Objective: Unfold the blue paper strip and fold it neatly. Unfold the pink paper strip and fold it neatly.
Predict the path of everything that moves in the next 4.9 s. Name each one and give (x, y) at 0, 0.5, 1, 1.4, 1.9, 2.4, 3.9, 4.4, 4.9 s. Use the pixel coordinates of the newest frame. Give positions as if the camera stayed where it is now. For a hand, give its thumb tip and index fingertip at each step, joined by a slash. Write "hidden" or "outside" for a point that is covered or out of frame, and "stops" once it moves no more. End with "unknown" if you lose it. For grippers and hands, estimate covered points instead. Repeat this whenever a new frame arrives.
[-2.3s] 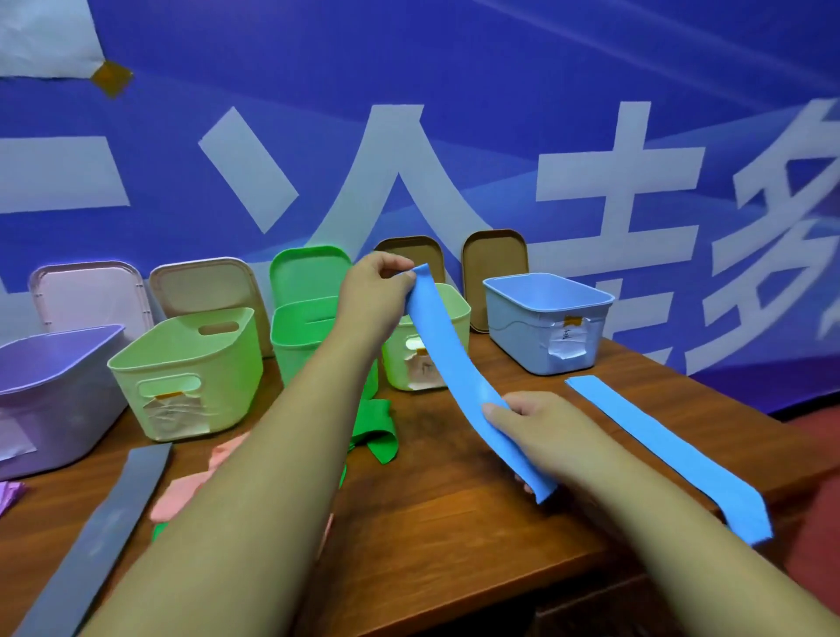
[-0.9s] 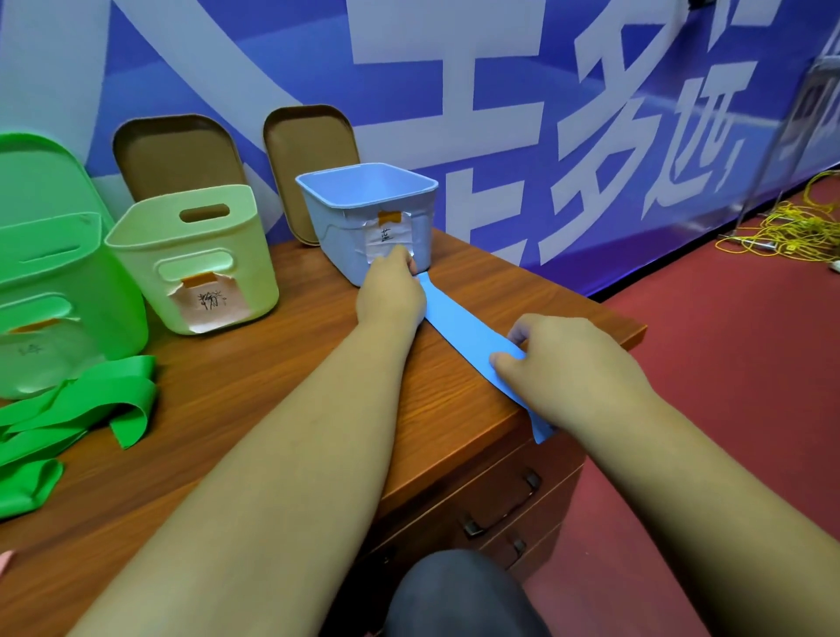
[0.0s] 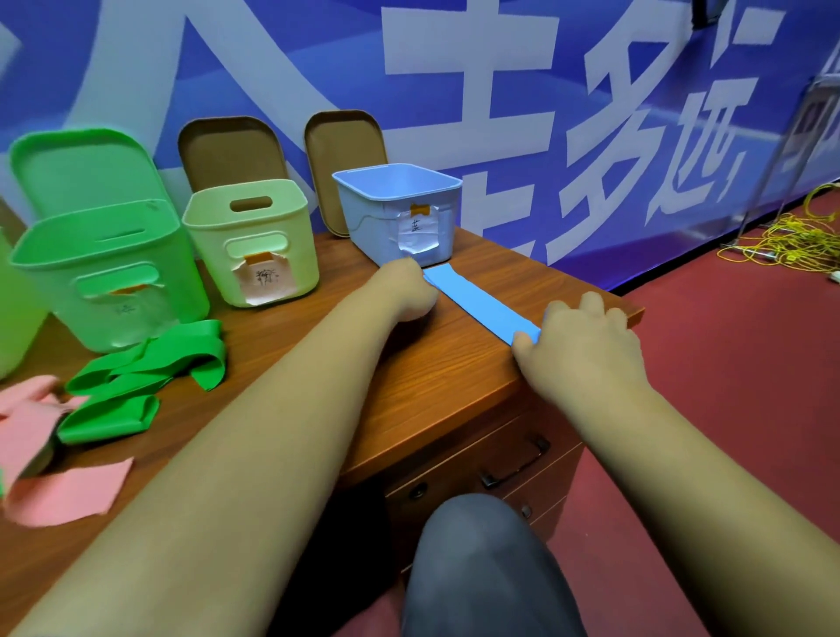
pink paper strip: (39, 496) (39, 496) (38, 478) outside (88, 345) (126, 372) (107, 368) (67, 352) (159, 389)
left hand: (428, 289)/(416, 295) (150, 315)/(159, 331) (2, 439)/(37, 411) outside (111, 290)/(109, 282) (135, 329)/(132, 315) (92, 320)/(92, 303) outside (102, 348)/(127, 341)
right hand: (521, 329)/(556, 322) (229, 361)/(252, 370) (127, 388)/(148, 405) (120, 378)/(140, 399) (127, 326)/(140, 379) (151, 335)/(133, 355) (148, 357)/(136, 381) (233, 323)/(214, 355) (228, 305)/(209, 317)

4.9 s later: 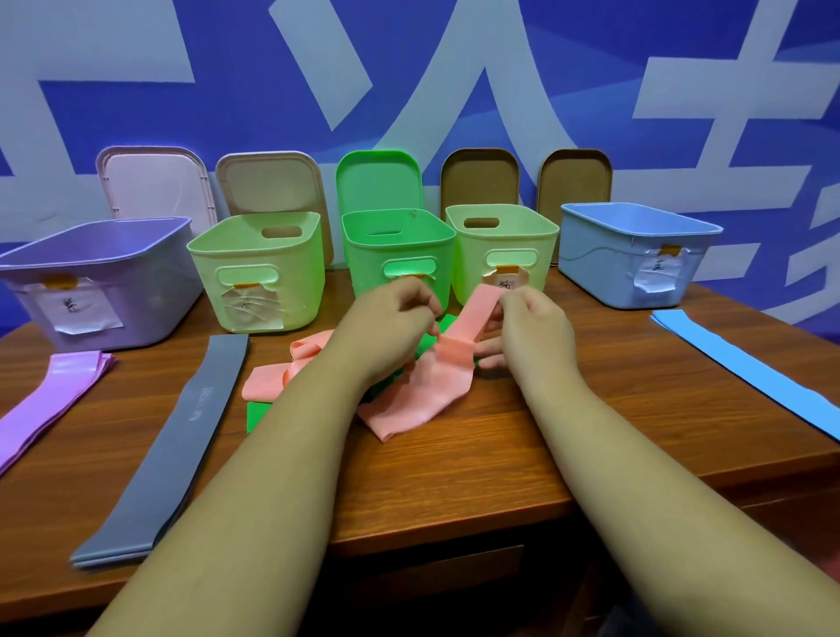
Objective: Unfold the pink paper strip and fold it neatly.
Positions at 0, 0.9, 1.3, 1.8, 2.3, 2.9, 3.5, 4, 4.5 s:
pink paper strip: (446, 361) (477, 262) (478, 239) (495, 258) (573, 351) (573, 393) (572, 372) (556, 347) (563, 395)
left hand: (424, 317)/(442, 316) (445, 177)/(443, 173) (464, 83)/(474, 73) (455, 93)/(462, 85) (518, 254)/(522, 252) (520, 315)/(523, 305) (519, 269)/(523, 277) (381, 301)/(386, 305) (525, 338)/(550, 333)
right hand: (511, 305)/(489, 311) (507, 292)/(494, 313) (510, 263)/(467, 282) (514, 296)/(489, 319) (606, 376)/(616, 415) (599, 405)/(624, 416) (579, 363)/(599, 375) (469, 368)/(493, 356) (643, 393)/(617, 398)

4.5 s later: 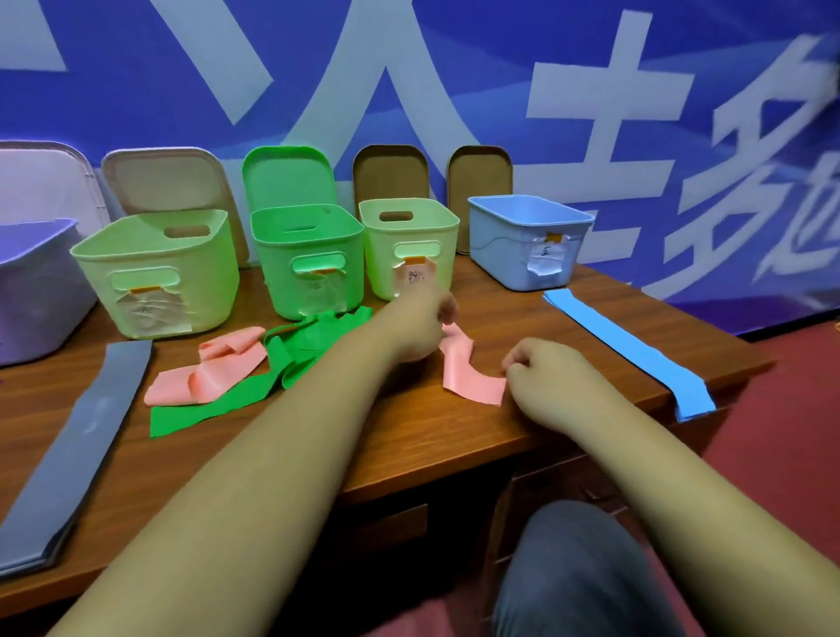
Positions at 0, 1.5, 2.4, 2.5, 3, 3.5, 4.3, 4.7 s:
pink paper strip: (459, 370) (492, 388) (476, 372) stops
pink paper strip: (230, 345) (230, 345) (230, 345) (230, 345) (200, 288) (226, 229) (314, 296) (316, 311)
pink paper strip: (192, 382) (192, 382) (192, 382) (192, 382) (204, 338) (237, 420) stops
left hand: (429, 323)/(452, 317) (470, 351)/(461, 336) (232, 329)/(217, 323) (222, 349)/(218, 346) (165, 276)/(181, 270) (204, 206)/(218, 202) (305, 268)/(313, 273) (303, 278)/(318, 278)
right hand: (519, 362)/(502, 369) (531, 412)/(530, 423) (314, 326)/(314, 341) (284, 323)/(284, 337) (302, 351)/(287, 354) (303, 321)/(300, 337) (346, 303)/(360, 288) (348, 285)/(335, 314)

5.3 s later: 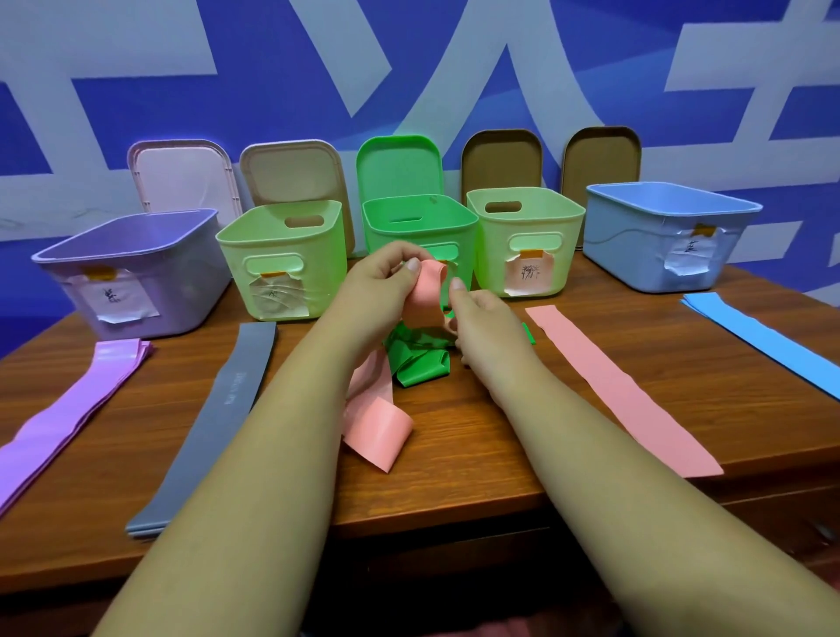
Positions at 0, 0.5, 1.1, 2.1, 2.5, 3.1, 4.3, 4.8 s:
pink paper strip: (427, 292) (427, 298) (436, 298) (430, 326) (429, 330) (431, 325) (448, 311) (451, 331)
left hand: (415, 262)/(435, 264) (420, 276)/(435, 280) (418, 285)/(429, 306) (422, 274)/(435, 291) (438, 279)/(441, 292) (436, 277)/(439, 287) (384, 263)/(392, 288) (376, 306)/(405, 275)
right hand: (455, 277)/(446, 307) (458, 267)/(429, 305) (443, 280)/(440, 303) (446, 276)/(436, 297) (446, 274)/(441, 297) (449, 268)/(436, 293) (518, 294)/(514, 290) (517, 285)/(503, 281)

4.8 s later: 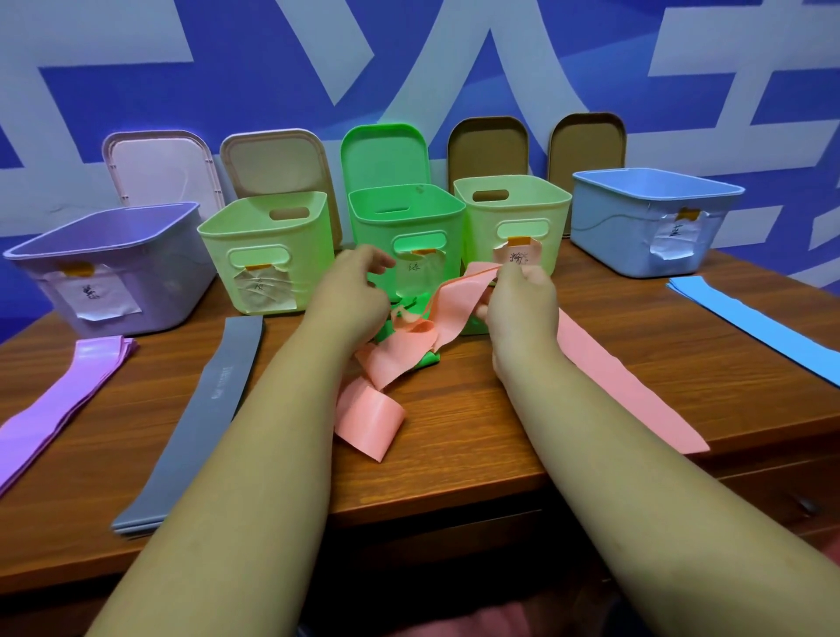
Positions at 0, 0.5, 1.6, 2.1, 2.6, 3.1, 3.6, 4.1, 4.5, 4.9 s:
pink paper strip: (440, 319) (440, 320) (439, 267) (427, 206) (417, 207) (469, 237) (591, 300) (599, 345) (592, 358) (588, 367)
left hand: (364, 296)/(392, 264) (365, 317)/(411, 315) (415, 137)/(438, 125) (409, 45)/(437, 14) (389, 22)/(407, 9) (414, 65)/(428, 49) (508, 190)/(518, 179) (519, 263)/(534, 254) (523, 277)/(524, 270) (521, 288)/(513, 285)
right hand: (505, 271)/(491, 268) (502, 273)/(490, 269) (466, 271)/(458, 268) (459, 242)/(426, 252) (431, 258)/(417, 278) (503, 272)/(502, 308) (633, 314)/(643, 348) (646, 354)/(654, 387) (628, 377)/(650, 381) (625, 382)/(637, 370)

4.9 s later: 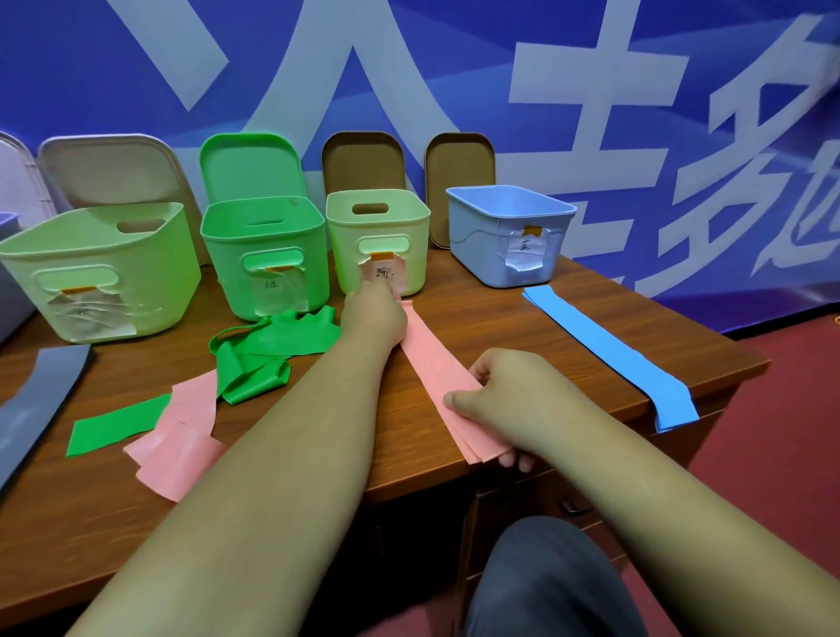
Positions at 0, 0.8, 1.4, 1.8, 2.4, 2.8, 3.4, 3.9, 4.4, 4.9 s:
pink paper strip: (177, 439) (177, 439) (177, 439) (183, 443) (183, 386) (271, 345) (276, 379) stops
left hand: (390, 302)/(385, 299) (389, 275)/(395, 281) (181, 359)/(186, 362) (197, 390)/(187, 357) (198, 285)/(186, 287) (257, 250)/(252, 249) (287, 286)/(292, 298) (277, 288)/(286, 312) (273, 292)/(291, 294) (281, 301)/(294, 301)
right hand: (451, 394)/(467, 381) (448, 397)/(477, 370) (256, 377)/(262, 383) (231, 378)/(218, 376) (223, 344)/(228, 373) (310, 303)/(310, 303) (284, 320)/(298, 335) (283, 327)/(290, 345) (293, 318)/(291, 346) (297, 321)/(295, 349)

